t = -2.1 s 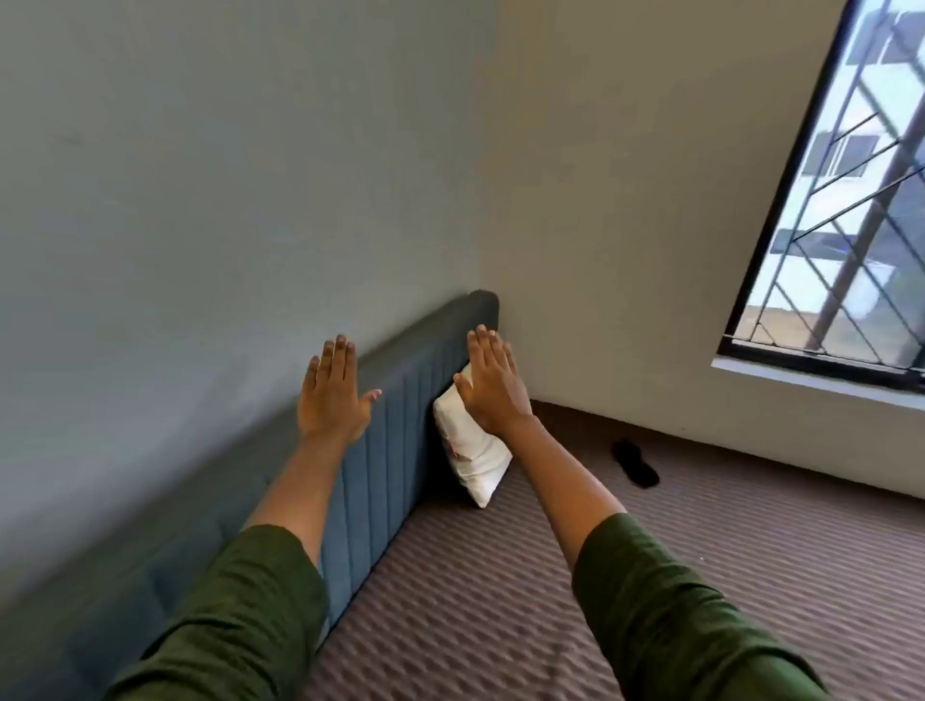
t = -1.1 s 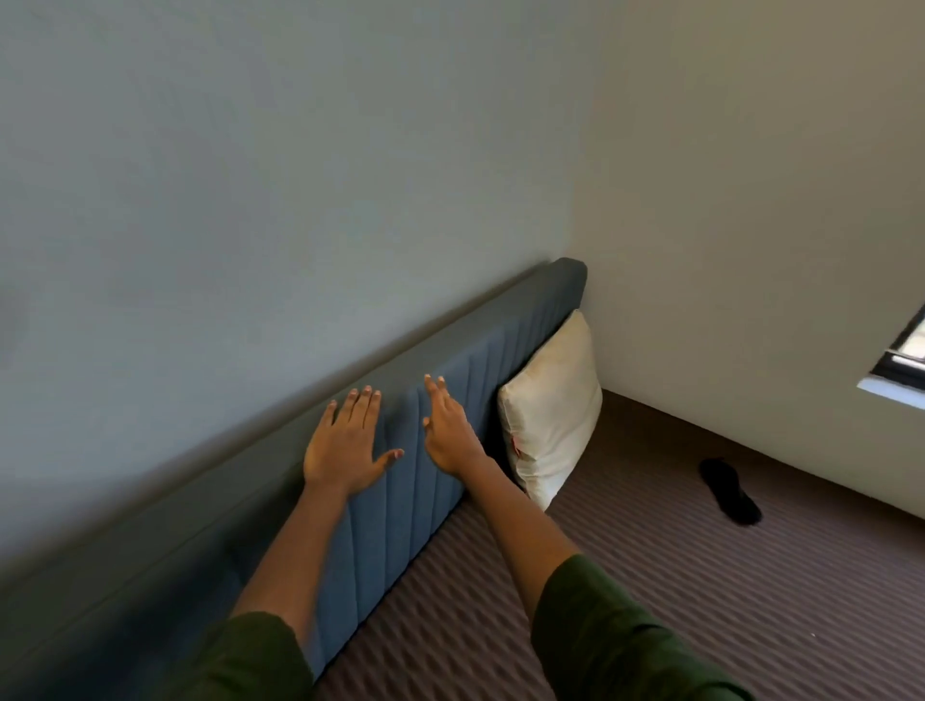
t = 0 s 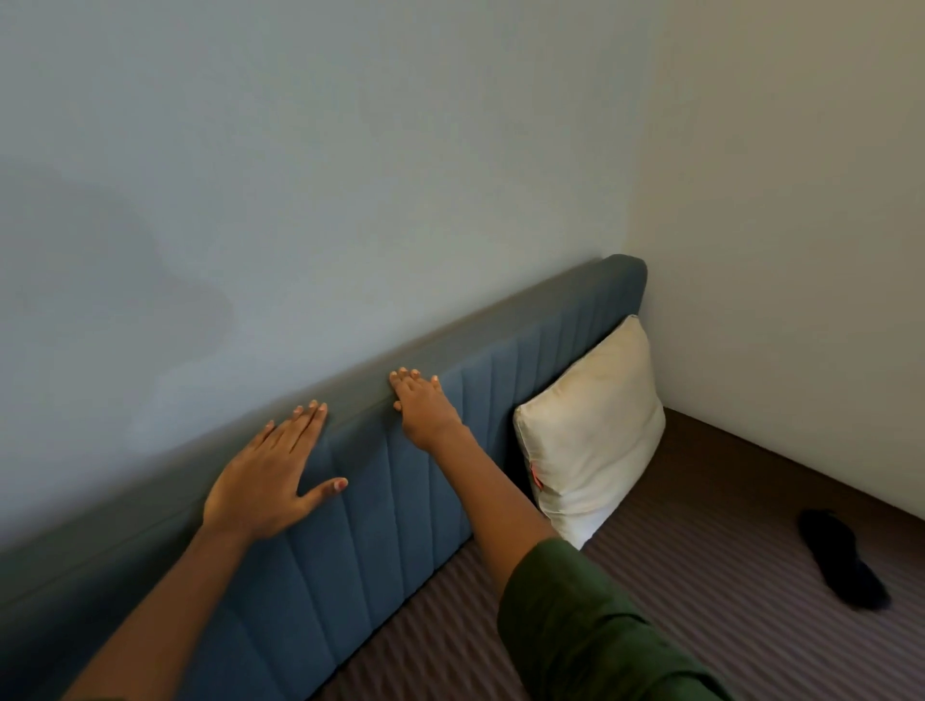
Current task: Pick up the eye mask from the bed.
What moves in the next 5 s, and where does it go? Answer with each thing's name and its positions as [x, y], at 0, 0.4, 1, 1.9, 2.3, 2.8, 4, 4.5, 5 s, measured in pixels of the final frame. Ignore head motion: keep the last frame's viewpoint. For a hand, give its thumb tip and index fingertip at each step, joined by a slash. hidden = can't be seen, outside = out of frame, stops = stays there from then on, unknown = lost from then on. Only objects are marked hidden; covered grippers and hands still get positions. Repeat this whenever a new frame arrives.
left hand: [344, 475]/[316, 411] [346, 469]/[314, 416] [614, 469]/[586, 425] [685, 587]/[671, 555] [684, 589]/[669, 558] [688, 577]/[669, 558] unknown
right hand: [403, 399]/[397, 369] [420, 402]/[403, 372] [689, 462]/[689, 440] [761, 567]/[763, 557] [829, 592]/[841, 575] [833, 584]/[837, 580] unknown

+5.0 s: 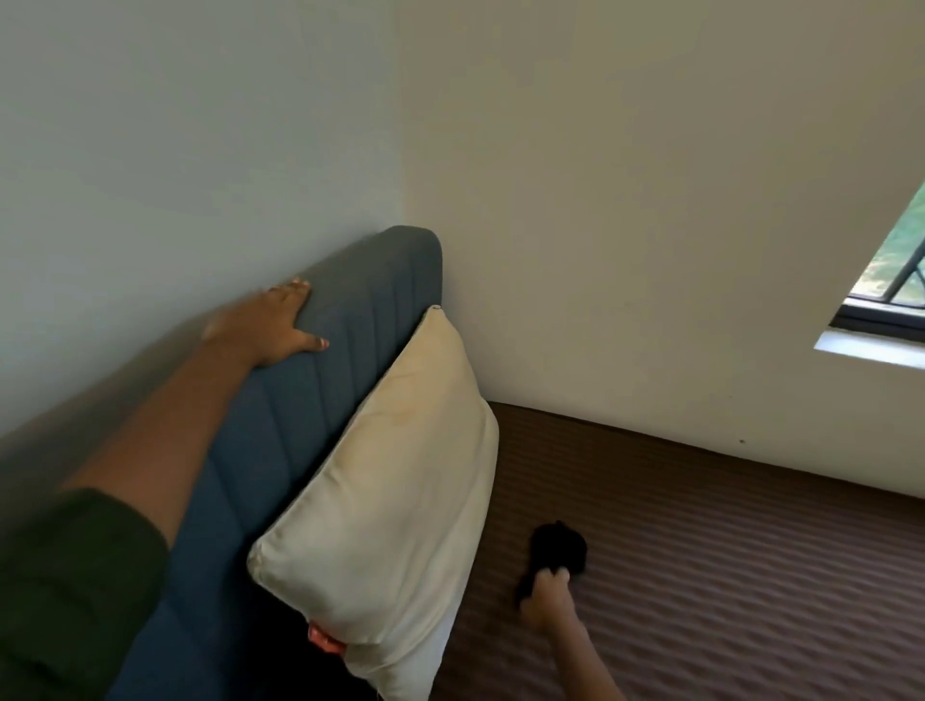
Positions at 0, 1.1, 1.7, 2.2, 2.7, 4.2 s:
black eye mask: hidden [321, 302] outside outside outside hidden

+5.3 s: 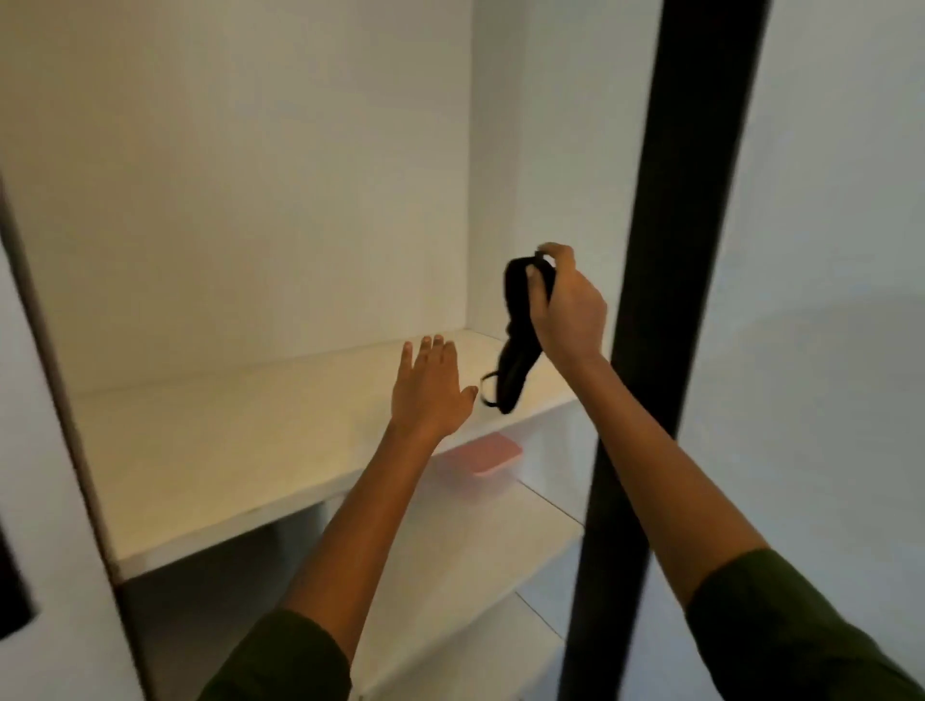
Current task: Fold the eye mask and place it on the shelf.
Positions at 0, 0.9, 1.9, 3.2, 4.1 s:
black eye mask: [520, 332] [378, 381] stops
left hand: [474, 381]/[447, 334] [355, 390]/[330, 375] [329, 374]/[328, 375] [318, 385]/[324, 374] [317, 386]/[324, 375]
right hand: [536, 266]/[544, 251] [379, 361]/[378, 367] [395, 358]/[411, 365] [413, 367]/[416, 359] [421, 359]/[422, 358]

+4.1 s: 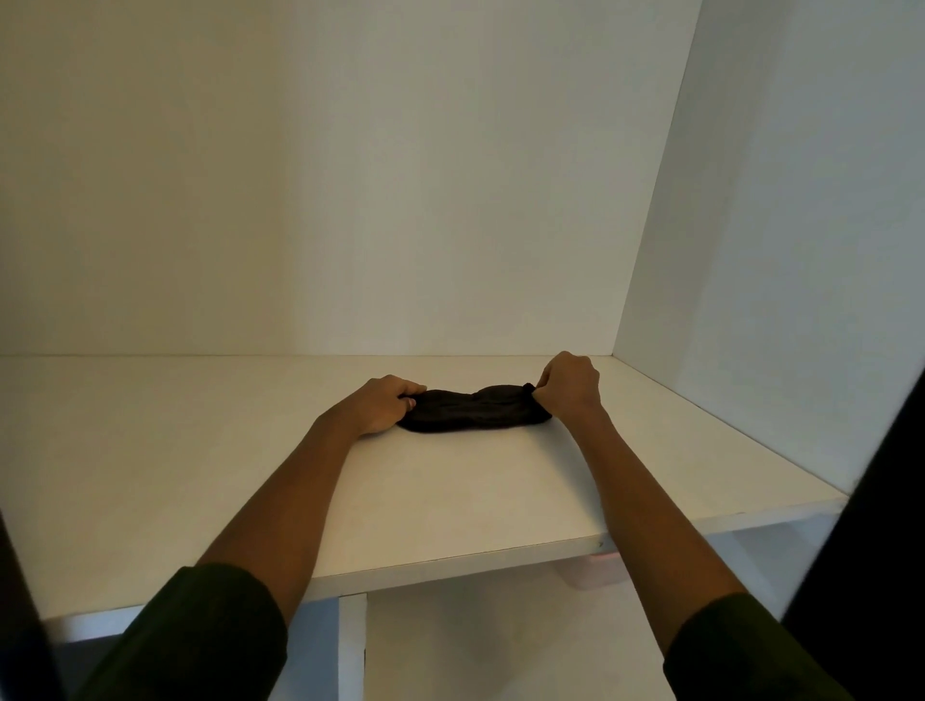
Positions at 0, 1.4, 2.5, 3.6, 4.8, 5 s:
black eye mask: [474, 409] [480, 404] [425, 400] [415, 412] [432, 399] [430, 401]
left hand: [405, 401]/[420, 388] [521, 416]/[454, 376] [491, 407]/[467, 375] [390, 400]/[393, 399] [406, 398]/[400, 395] [407, 399]/[405, 380]
right hand: [541, 394]/[544, 392] [523, 397]/[541, 390] [456, 348]/[449, 351] [415, 385]/[410, 378] [464, 392]/[460, 398] [467, 400]/[464, 399]

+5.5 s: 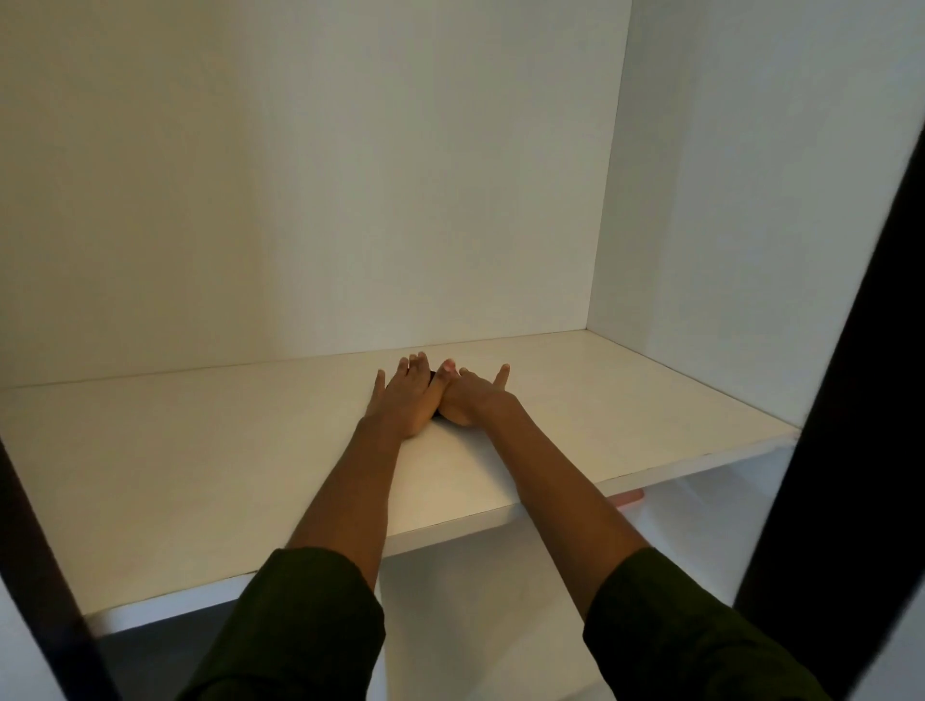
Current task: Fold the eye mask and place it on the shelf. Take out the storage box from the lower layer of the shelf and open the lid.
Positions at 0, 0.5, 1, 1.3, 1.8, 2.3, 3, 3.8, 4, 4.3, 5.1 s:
clear plastic storage box: [633, 516] [633, 516] [633, 516] [633, 516] [633, 516] [620, 518] [665, 534] outside outside outside [607, 380]
pink box lid: [626, 497] [626, 497] [626, 497] [626, 497] [626, 497] [627, 492] [629, 486] outside outside outside [569, 327]
left hand: [446, 373]/[427, 358] [441, 370]/[421, 366] [469, 328]/[456, 316] [655, 506]/[653, 493] [593, 529]/[567, 517] [575, 510]/[574, 490] [643, 527]/[594, 496] [921, 622]/[768, 565] outside/[791, 489] outside/[750, 289] [592, 383]/[509, 330]
right hand: [426, 397]/[431, 371] [427, 394]/[434, 365] [500, 340]/[483, 351] [638, 384]/[614, 409] [677, 511]/[667, 512] [614, 518]/[608, 497] [650, 509]/[630, 483] outside/[868, 482] outside outside [596, 377]/[587, 355]

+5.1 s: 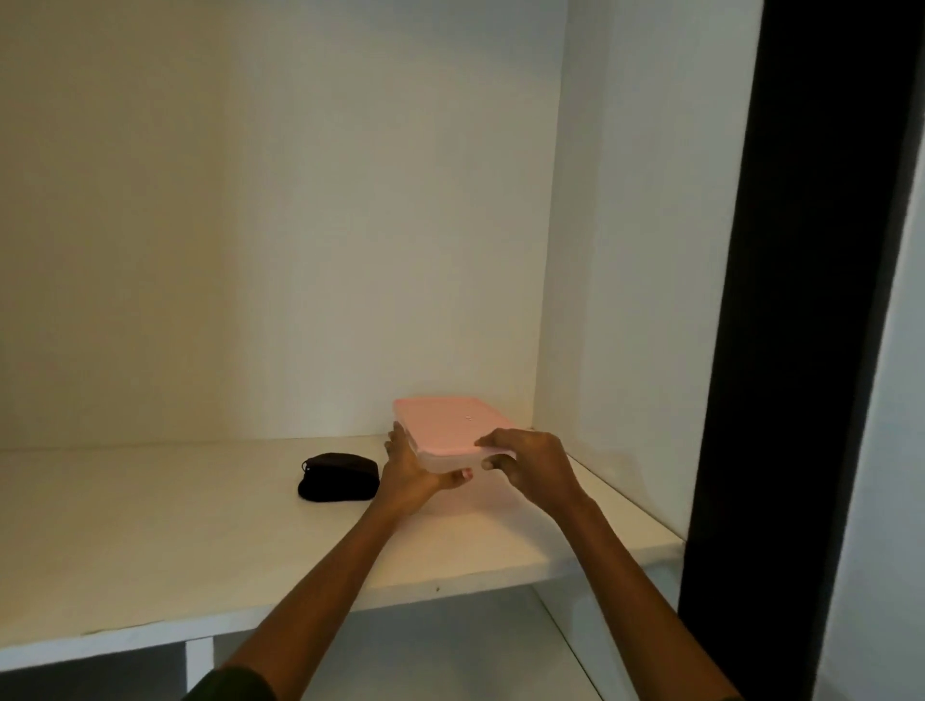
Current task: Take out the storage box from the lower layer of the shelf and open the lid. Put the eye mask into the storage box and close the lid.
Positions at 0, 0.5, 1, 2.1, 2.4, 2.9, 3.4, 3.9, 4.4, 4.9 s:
black eye mask: [338, 478] [338, 478] [338, 478] [338, 478] [338, 478] [338, 478] [338, 478] [338, 478] [339, 478] [347, 427]
clear plastic storage box: [465, 474] [467, 472] [468, 477] [466, 457] stops
pink box lid: [455, 423] [461, 421] [460, 423] [560, 387] [558, 418] [554, 457] [551, 469] stops
left hand: [478, 477]/[418, 424] [477, 479]/[420, 425] [464, 477]/[421, 425] [482, 478]/[414, 428] [475, 477]/[403, 429] [472, 475]/[401, 430] [437, 481]/[397, 427] [326, 449]/[297, 474] [327, 466]/[295, 468] [325, 422]/[319, 426]
right hand: [487, 472]/[481, 451] [424, 447]/[427, 433] [437, 447]/[443, 445] [579, 425]/[571, 432] [580, 468]/[566, 460] [524, 496]/[531, 496] [511, 371]/[521, 379] [362, 423]/[362, 420] [366, 454]/[371, 453] [360, 404]/[375, 399]

